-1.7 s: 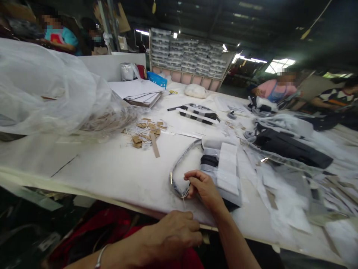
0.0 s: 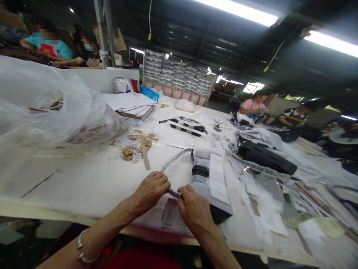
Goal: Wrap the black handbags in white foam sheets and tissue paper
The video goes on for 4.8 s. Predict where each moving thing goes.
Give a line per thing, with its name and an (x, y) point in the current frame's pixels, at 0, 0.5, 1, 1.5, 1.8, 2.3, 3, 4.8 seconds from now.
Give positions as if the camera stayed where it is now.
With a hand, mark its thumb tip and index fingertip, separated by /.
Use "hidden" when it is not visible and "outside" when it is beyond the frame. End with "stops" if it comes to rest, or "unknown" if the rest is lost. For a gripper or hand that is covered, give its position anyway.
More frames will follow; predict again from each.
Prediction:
black handbag wrapped in foam and tissue: (211, 184) (202, 181) (200, 184) (198, 183) (200, 183) (222, 189) (212, 180) (182, 193)
paper hang tag with string: (169, 214) (169, 214) (184, 219) (183, 205) (183, 205) hidden hidden hidden
left hand: (168, 188)/(167, 190) (157, 177)/(160, 179) (178, 215)/(177, 207) unknown
right hand: (181, 198)/(177, 194) (197, 182)/(194, 182) (202, 181)/(199, 180) (203, 181)/(200, 181) (205, 181)/(202, 182) (252, 184)/(279, 170) (236, 211)/(248, 197) (241, 220)/(234, 210)

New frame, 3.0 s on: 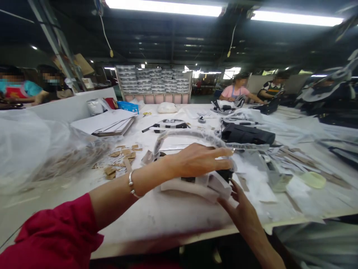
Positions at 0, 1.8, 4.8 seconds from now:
black handbag wrapped in foam and tissue: (193, 173) (168, 196) (168, 180)
right hand: (222, 196)/(231, 179) (231, 203)/(222, 196) (219, 143)/(219, 140)

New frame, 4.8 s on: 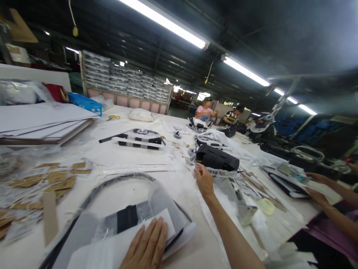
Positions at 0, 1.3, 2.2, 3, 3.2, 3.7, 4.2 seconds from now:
black handbag wrapped in foam and tissue: (123, 233) (119, 254) stops
left hand: (161, 251)/(166, 229) outside outside outside outside outside outside
right hand: (196, 169)/(196, 164) outside outside (209, 230)/(208, 218) outside/(201, 251) outside outside

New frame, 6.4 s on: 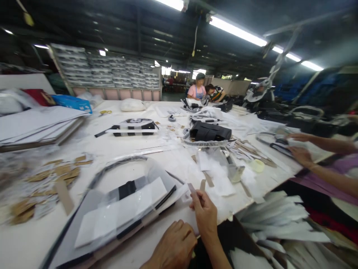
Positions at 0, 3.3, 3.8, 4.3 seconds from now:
brown cardboard strip: (192, 192) hidden hidden (137, 169)
coiled strap in plastic wrap: hidden (180, 128) (153, 142) (28, 210)
right hand: (195, 193)/(193, 194) (186, 132)/(186, 132) unknown

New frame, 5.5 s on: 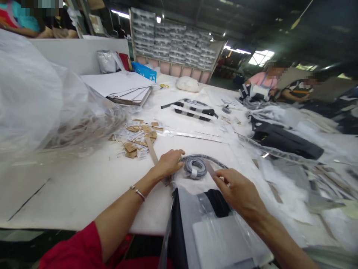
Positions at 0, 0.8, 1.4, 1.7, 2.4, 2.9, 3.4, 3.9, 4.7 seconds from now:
black handbag wrapped in foam and tissue: (215, 228) (210, 224) (211, 223) (211, 223) (211, 223) (211, 223) (209, 221) (205, 217) (202, 207)
brown cardboard strip: (212, 172) (201, 157) (200, 158) (197, 163) (198, 167) (206, 188) (205, 186) (203, 178) (181, 158)
coiled strap in plastic wrap: (195, 167) (192, 159) (186, 162) (188, 164) (191, 164) (184, 165) (184, 165) (188, 164) (184, 168)
left hand: (181, 163)/(185, 156) (180, 160)/(187, 154) (189, 163)/(188, 156) (188, 164)/(189, 154) (188, 164)/(188, 155) (187, 163)/(190, 154) (188, 163)/(192, 165) (181, 160)/(181, 163) (178, 157)/(180, 159)
right hand: (214, 176)/(215, 180) (194, 162)/(200, 169) (203, 162)/(199, 163) (206, 169)/(201, 164) (201, 166)/(204, 170) (189, 170)/(191, 171) (186, 166)/(190, 172) (187, 166)/(190, 170) (182, 166)/(181, 162)

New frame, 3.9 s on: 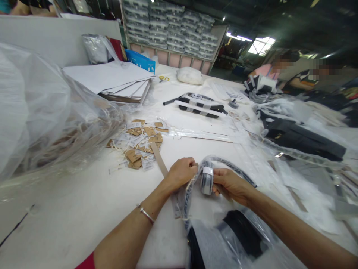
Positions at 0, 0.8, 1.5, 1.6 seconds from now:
brown cardboard strip: (224, 193) (194, 166) (193, 160) (193, 160)
left hand: (193, 168)/(193, 172) (189, 164)/(191, 167) (192, 158)/(191, 162) (192, 158)/(191, 161)
right hand: (203, 178)/(206, 181) (198, 178)/(195, 172) (201, 174)/(199, 179) (200, 172)/(198, 178)

